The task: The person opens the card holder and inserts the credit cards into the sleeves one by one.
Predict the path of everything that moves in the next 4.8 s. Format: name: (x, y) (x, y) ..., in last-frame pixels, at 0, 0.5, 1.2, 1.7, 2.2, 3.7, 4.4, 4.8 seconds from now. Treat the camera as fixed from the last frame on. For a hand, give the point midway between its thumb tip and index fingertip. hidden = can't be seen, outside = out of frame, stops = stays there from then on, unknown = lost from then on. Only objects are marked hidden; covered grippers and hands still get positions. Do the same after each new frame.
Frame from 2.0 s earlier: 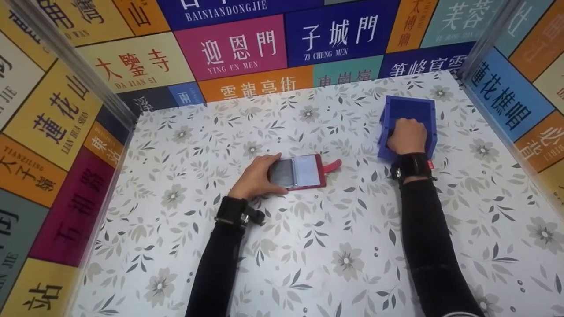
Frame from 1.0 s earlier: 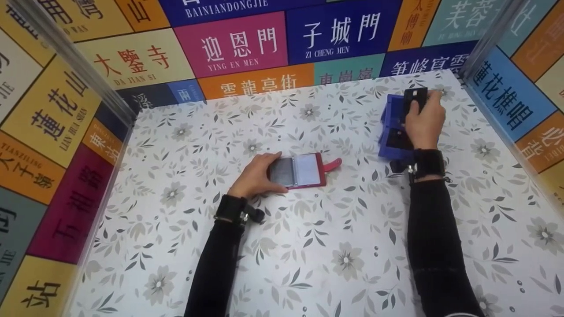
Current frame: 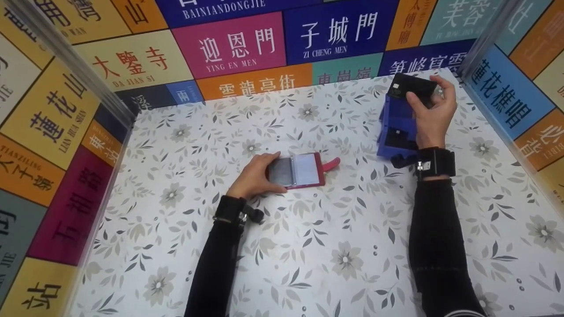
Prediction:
black credit card: (412, 90) (421, 93) (394, 101) (345, 118) (298, 155) (289, 170) (284, 171) (281, 171)
right hand: (424, 81) (438, 77) (408, 84) (356, 103) (305, 145) (294, 161) (286, 168) (288, 167)

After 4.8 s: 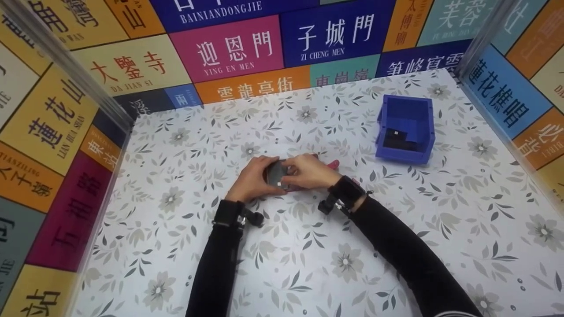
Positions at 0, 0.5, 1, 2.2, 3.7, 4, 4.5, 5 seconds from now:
black credit card: hidden hidden hidden (397, 120) (390, 121) (362, 126) (323, 146) (299, 158)
right hand: (287, 170) (387, 97) (394, 132) (398, 98) (389, 99) (367, 105) (327, 121) (306, 133)

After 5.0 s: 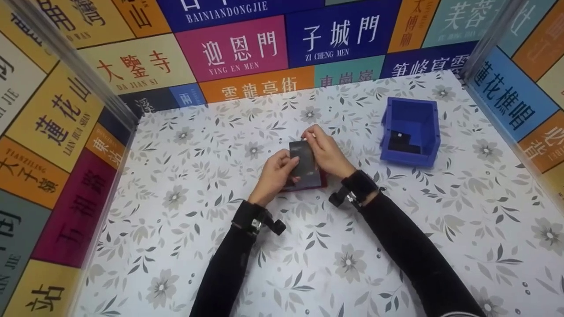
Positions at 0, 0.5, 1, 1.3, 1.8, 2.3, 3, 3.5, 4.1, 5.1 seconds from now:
black credit card: (302, 158) (284, 152) (280, 150) (282, 151) (284, 167) (287, 169) (297, 171) (302, 171) stops
left hand: (301, 158) (286, 151) (283, 150) (285, 148) (292, 166) (297, 169) (306, 171) (308, 167) (310, 167) (293, 168)
right hand: (310, 133) (318, 165) (321, 168) (321, 169) (321, 169) (321, 169) (322, 169) (322, 169) (320, 168) (317, 161)

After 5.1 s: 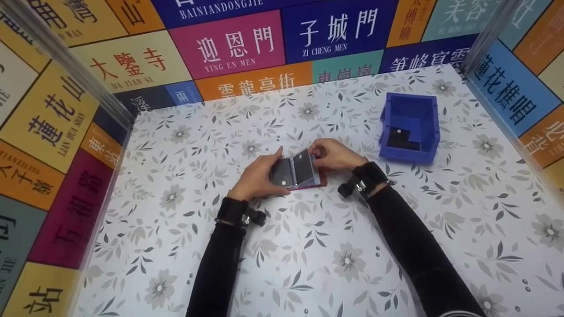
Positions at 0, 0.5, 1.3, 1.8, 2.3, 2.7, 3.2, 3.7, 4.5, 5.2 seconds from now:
black credit card: hidden hidden hidden hidden (407, 108) (385, 122) (387, 114) (376, 115) (375, 115) (367, 111)
right hand: (316, 158) (298, 169) (399, 133) (398, 136) (417, 82) (379, 98) (383, 91) (376, 97) (374, 98) (371, 93)

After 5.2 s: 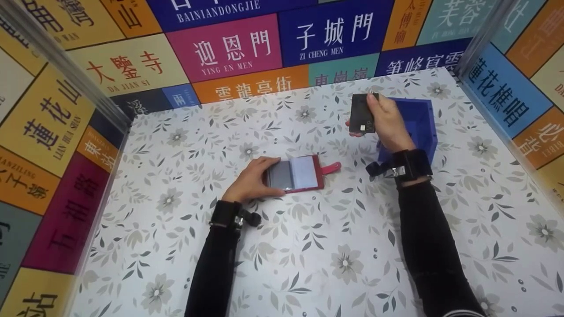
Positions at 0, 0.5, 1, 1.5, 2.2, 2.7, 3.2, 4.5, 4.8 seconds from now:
black credit card: (363, 114) (363, 112) (363, 93) (320, 129) (304, 162) (304, 160) (302, 164) (294, 172) (291, 173)
right hand: (367, 96) (368, 99) (369, 87) (329, 118) (312, 152) (313, 151) (310, 155) (295, 165) (293, 163)

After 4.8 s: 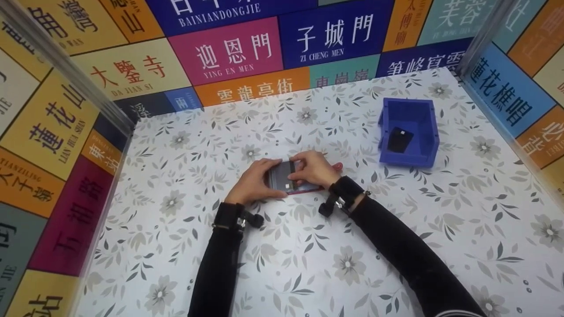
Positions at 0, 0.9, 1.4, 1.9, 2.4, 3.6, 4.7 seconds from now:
black credit card: (400, 140) (400, 140) (400, 140) (400, 140) (400, 140) (395, 137) (428, 100)
right hand: (295, 165) (291, 165) (293, 163) (312, 135) (393, 90) (398, 135) (446, 83)

